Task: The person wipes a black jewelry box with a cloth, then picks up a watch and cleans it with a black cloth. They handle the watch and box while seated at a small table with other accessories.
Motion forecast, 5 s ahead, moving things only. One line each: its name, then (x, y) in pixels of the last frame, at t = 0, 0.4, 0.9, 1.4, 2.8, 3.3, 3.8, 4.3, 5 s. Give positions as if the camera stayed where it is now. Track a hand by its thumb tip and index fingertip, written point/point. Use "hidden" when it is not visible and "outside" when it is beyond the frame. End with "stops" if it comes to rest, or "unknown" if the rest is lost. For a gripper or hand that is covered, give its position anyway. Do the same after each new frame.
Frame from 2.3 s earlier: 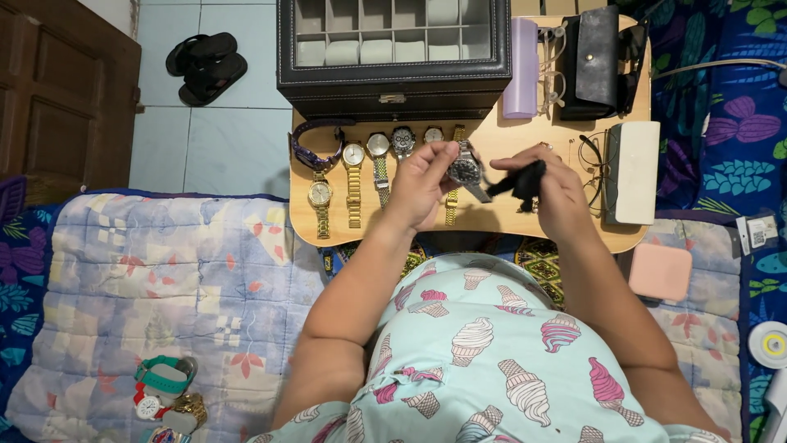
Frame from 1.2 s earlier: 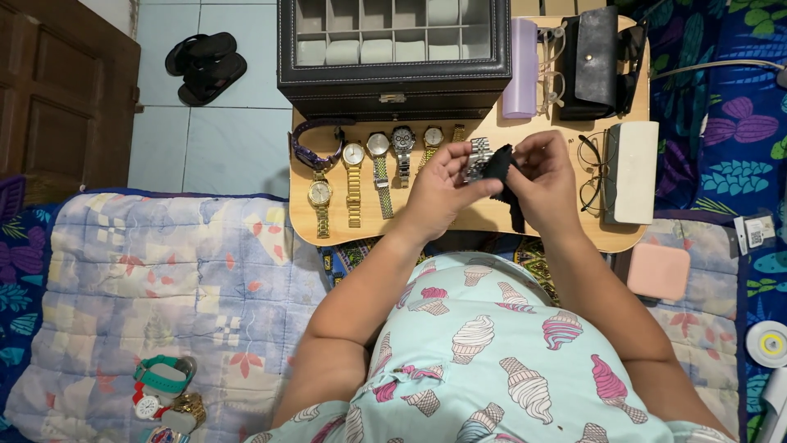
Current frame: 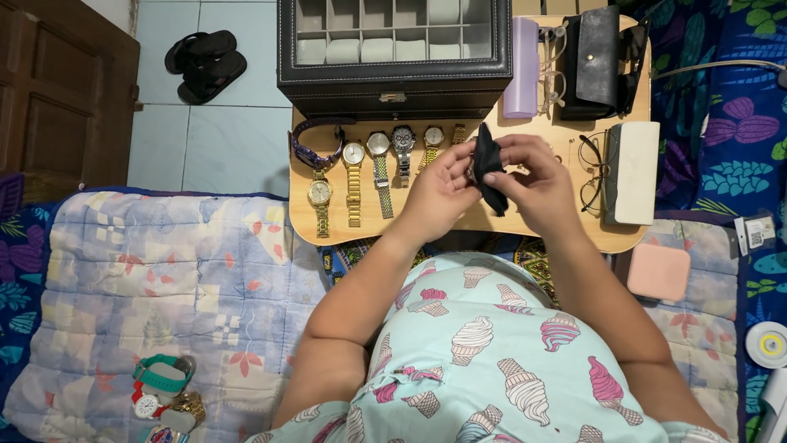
black cleaning cloth: (489, 169) (489, 173) (497, 172) (483, 153) (484, 156) (478, 157) (482, 157) (471, 165) (485, 149)
left hand: (480, 191)/(478, 145) (483, 189)/(483, 143) (484, 193)/(489, 148) (479, 187)/(478, 143) (478, 187)/(476, 143) (477, 185)/(478, 142) (482, 195)/(486, 153) (484, 197)/(491, 171) (476, 191)/(473, 144)
right hand: (492, 180)/(498, 164) (491, 178)/(499, 159) (499, 162)/(508, 157) (498, 171)/(495, 152) (497, 170)/(493, 164) (494, 176)/(491, 170) (494, 180)/(493, 169) (490, 185)/(484, 177) (488, 180)/(484, 167)

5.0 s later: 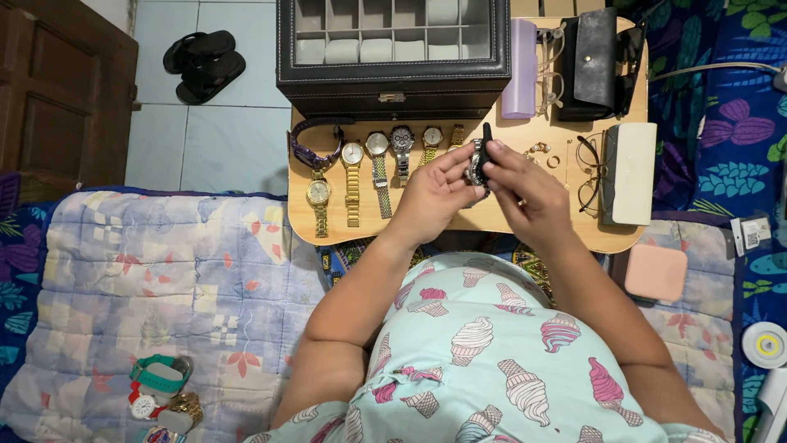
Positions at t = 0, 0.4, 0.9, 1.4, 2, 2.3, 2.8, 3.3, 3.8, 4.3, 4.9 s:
silver metal watch with dark dial: (476, 167) (476, 169) (485, 168) (477, 172) (483, 171) (486, 171) (489, 174) (490, 163) stops
black cleaning cloth: (487, 150) (490, 147) (513, 177) (505, 182) (508, 184) (508, 175) (509, 182) (497, 164) (495, 167) (505, 177) (497, 163)
left hand: (478, 192)/(475, 145) (479, 193)/(477, 147) (478, 186)/(477, 145) (470, 177)/(472, 147) (472, 184)/(476, 150) (475, 187)/(480, 150) (481, 190)/(486, 152) (487, 197)/(486, 150) stops
right hand: (490, 181)/(486, 168) (491, 180)/(486, 168) (529, 156)/(521, 148) (525, 164)/(518, 157) (497, 177)/(503, 168) (491, 181)/(499, 175) (499, 168)/(504, 164) (497, 183)/(488, 178) (492, 187)/(482, 179) (493, 183)/(497, 173) (492, 187)/(487, 178)

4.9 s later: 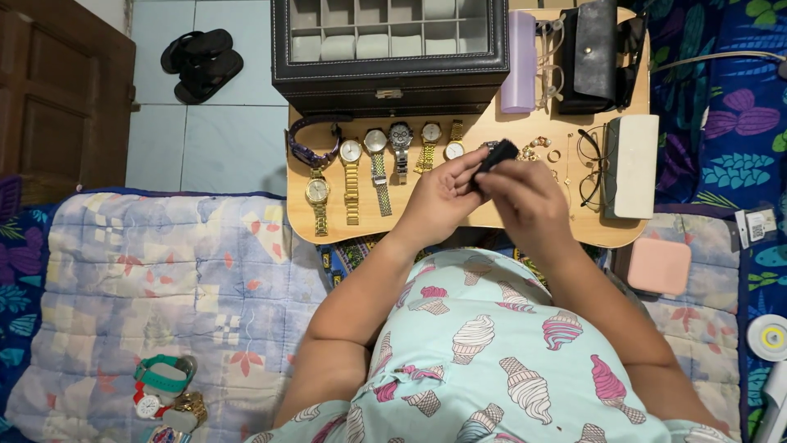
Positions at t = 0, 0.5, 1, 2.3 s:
black cleaning cloth: (497, 160) (504, 160) (499, 167) (500, 187)
right hand: (492, 185)/(487, 175) (500, 172)/(498, 163) (490, 186)/(487, 178) (493, 188)/(514, 175)

